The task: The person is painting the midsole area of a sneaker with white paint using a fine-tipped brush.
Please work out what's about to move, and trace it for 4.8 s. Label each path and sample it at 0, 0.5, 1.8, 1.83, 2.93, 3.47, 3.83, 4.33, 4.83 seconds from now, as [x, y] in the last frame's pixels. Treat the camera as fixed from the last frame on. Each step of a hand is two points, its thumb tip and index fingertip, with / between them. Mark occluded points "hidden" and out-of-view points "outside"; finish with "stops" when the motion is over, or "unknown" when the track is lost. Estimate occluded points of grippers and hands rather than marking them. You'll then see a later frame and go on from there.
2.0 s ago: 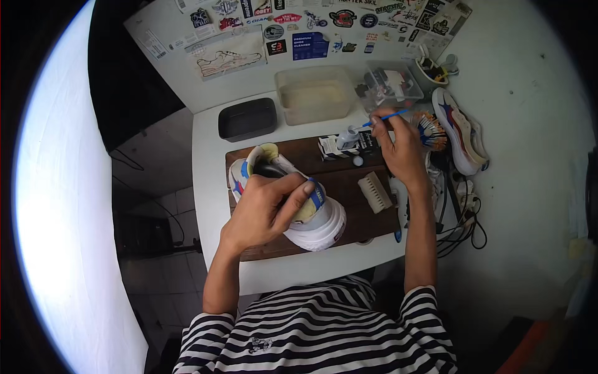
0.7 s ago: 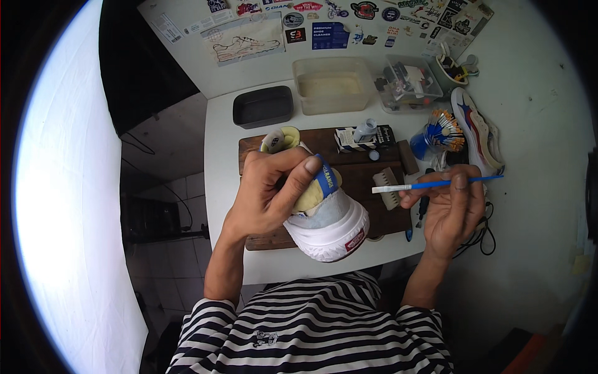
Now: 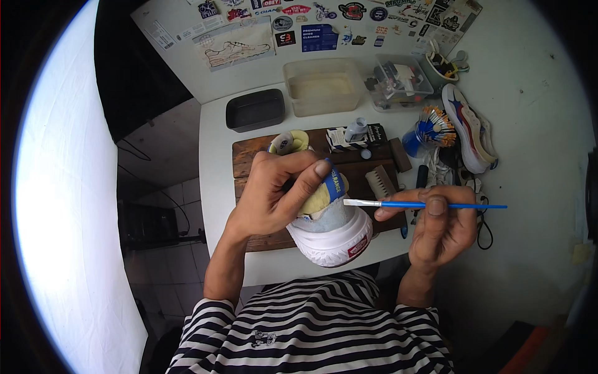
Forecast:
blue-handled paintbrush: [425, 205] [425, 202] [423, 213] [425, 211] [423, 209] [417, 215] [415, 215] [430, 214] [420, 205]
right hand: [424, 203]/[424, 193] [437, 193]/[430, 189] [420, 209]/[418, 202] [424, 207]/[422, 200] [418, 204]/[421, 197] [419, 202]/[418, 197] [407, 206]/[409, 200] [424, 208]/[426, 200] [428, 194]/[423, 190]

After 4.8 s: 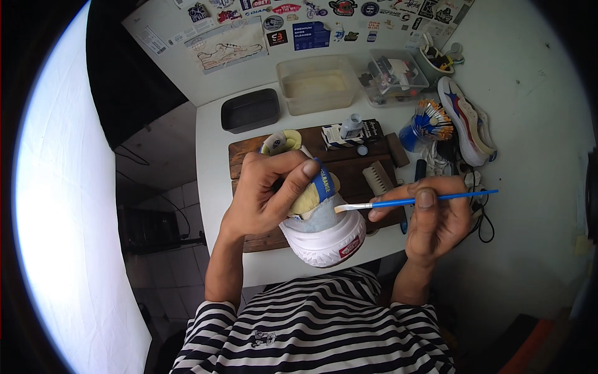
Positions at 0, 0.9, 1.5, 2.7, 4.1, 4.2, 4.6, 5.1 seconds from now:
white-soled sneaker with yellow collar and blue heel tab: [311, 201] [266, 183] [284, 188] [291, 189] [301, 190] stops
blue-handled paintbrush: [417, 200] [375, 102] [392, 103] [415, 170] [404, 194] [405, 195] [406, 200] [401, 203]
left hand: [316, 166]/[312, 185] [236, 150]/[244, 154] [269, 163]/[271, 172] [284, 163]/[289, 174] [298, 154]/[303, 168] [298, 155]/[302, 168] [303, 156]/[305, 169] unknown
right hand: [424, 189]/[419, 185] [365, 104]/[371, 106] [386, 101]/[387, 103] [430, 160]/[418, 156] [406, 187]/[407, 184] [408, 188]/[408, 184] [407, 189]/[408, 186] [397, 198]/[400, 192]

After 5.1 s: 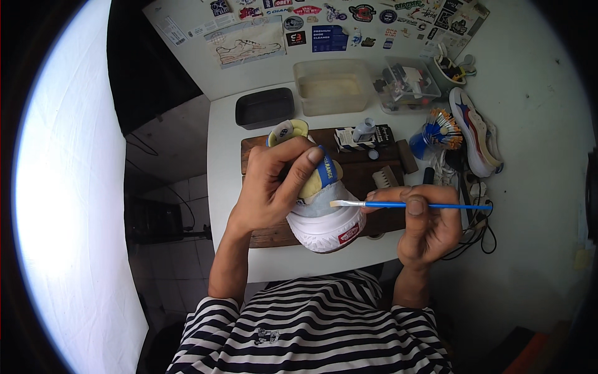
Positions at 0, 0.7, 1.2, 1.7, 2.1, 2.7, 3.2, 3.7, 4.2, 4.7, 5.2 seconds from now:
white-soled sneaker with yellow collar and blue heel tab: [316, 188] [316, 188] [318, 188] [318, 189] [316, 189] [317, 189] [319, 192] [306, 196] [307, 197] stops
blue-handled paintbrush: [411, 205] [413, 197] [418, 205] [409, 221] [406, 221] [403, 224] [444, 188] [410, 111] [391, 105] [399, 110] [403, 124]
right hand: [408, 199]/[411, 194] [407, 191]/[410, 186] [412, 198]/[415, 191] [398, 217]/[405, 206] [392, 226]/[395, 207] [380, 224]/[387, 209] [449, 180]/[442, 173] [400, 109]/[403, 111] [385, 104]/[389, 108] [394, 109]/[395, 109] [397, 125]/[398, 121]

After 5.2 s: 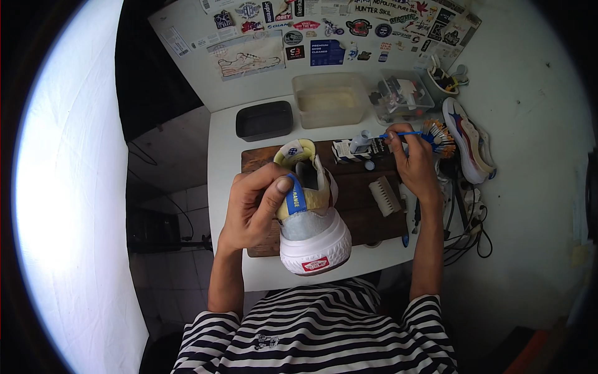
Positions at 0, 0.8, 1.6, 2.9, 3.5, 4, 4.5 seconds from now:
white-soled sneaker with yellow collar and blue heel tab: [311, 207] [332, 214] stops
blue-handled paintbrush: [397, 135] [422, 223] [417, 220] [419, 238] [424, 228] [423, 232] [414, 236]
left hand: [289, 182]/[295, 186] [323, 190]/[323, 197] [321, 189]/[321, 195] [325, 187]/[322, 195] stops
right hand: [392, 136]/[392, 132] [433, 217]/[427, 210] [423, 216]/[422, 209] [418, 235]/[422, 221] [420, 225]/[424, 215] [419, 229]/[423, 217] [412, 231]/[416, 221]

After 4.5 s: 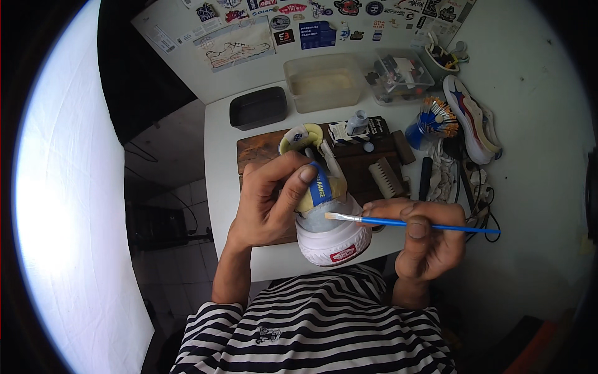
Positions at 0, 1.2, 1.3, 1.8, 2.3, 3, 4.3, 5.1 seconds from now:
white-soled sneaker with yellow collar and blue heel tab: [324, 196] [300, 188] [299, 184] [297, 181] [297, 184] [298, 184] [302, 184] hidden
blue-handled paintbrush: [412, 223] [403, 97] [395, 95] [373, 98] [387, 96] [402, 108] [386, 181] [393, 179]
left hand: [314, 172]/[315, 176] [287, 161]/[265, 177] [286, 156]/[263, 175] [280, 161]/[265, 180] [284, 166]/[269, 183] [286, 164]/[273, 180] [295, 161]/[283, 177] unknown
right hand: [410, 219]/[414, 207] [394, 95]/[397, 99] [385, 93]/[390, 96] [365, 97]/[377, 105] [379, 93]/[385, 99] [395, 107]/[396, 107] [388, 165]/[389, 171] [400, 162]/[393, 169]

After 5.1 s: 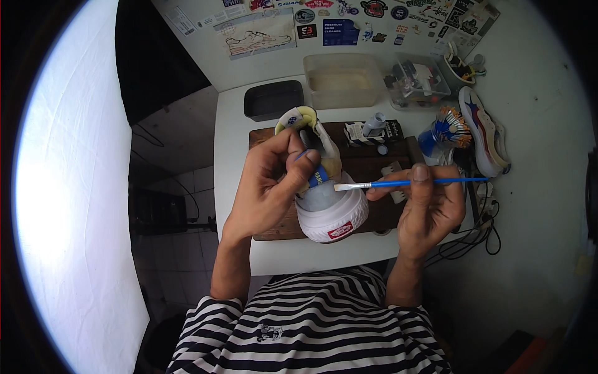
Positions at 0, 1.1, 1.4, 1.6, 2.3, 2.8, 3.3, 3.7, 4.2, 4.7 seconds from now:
white-soled sneaker with yellow collar and blue heel tab: hidden [325, 179] [325, 179] [325, 180] [326, 180] [325, 181] [326, 181] [325, 181] [310, 177] [311, 178]
blue-handled paintbrush: [413, 182] [407, 195] [417, 188] [410, 203] [417, 192] [409, 198] [417, 196] [417, 193] [450, 153] [400, 101]
right hand: [421, 166]/[413, 172] [402, 182]/[404, 187] [418, 176]/[416, 181] [407, 187]/[408, 189] [417, 179]/[417, 182] [410, 185]/[412, 188] [411, 186]/[414, 189] [412, 184]/[415, 188] [449, 143]/[446, 147] [391, 99]/[400, 106]

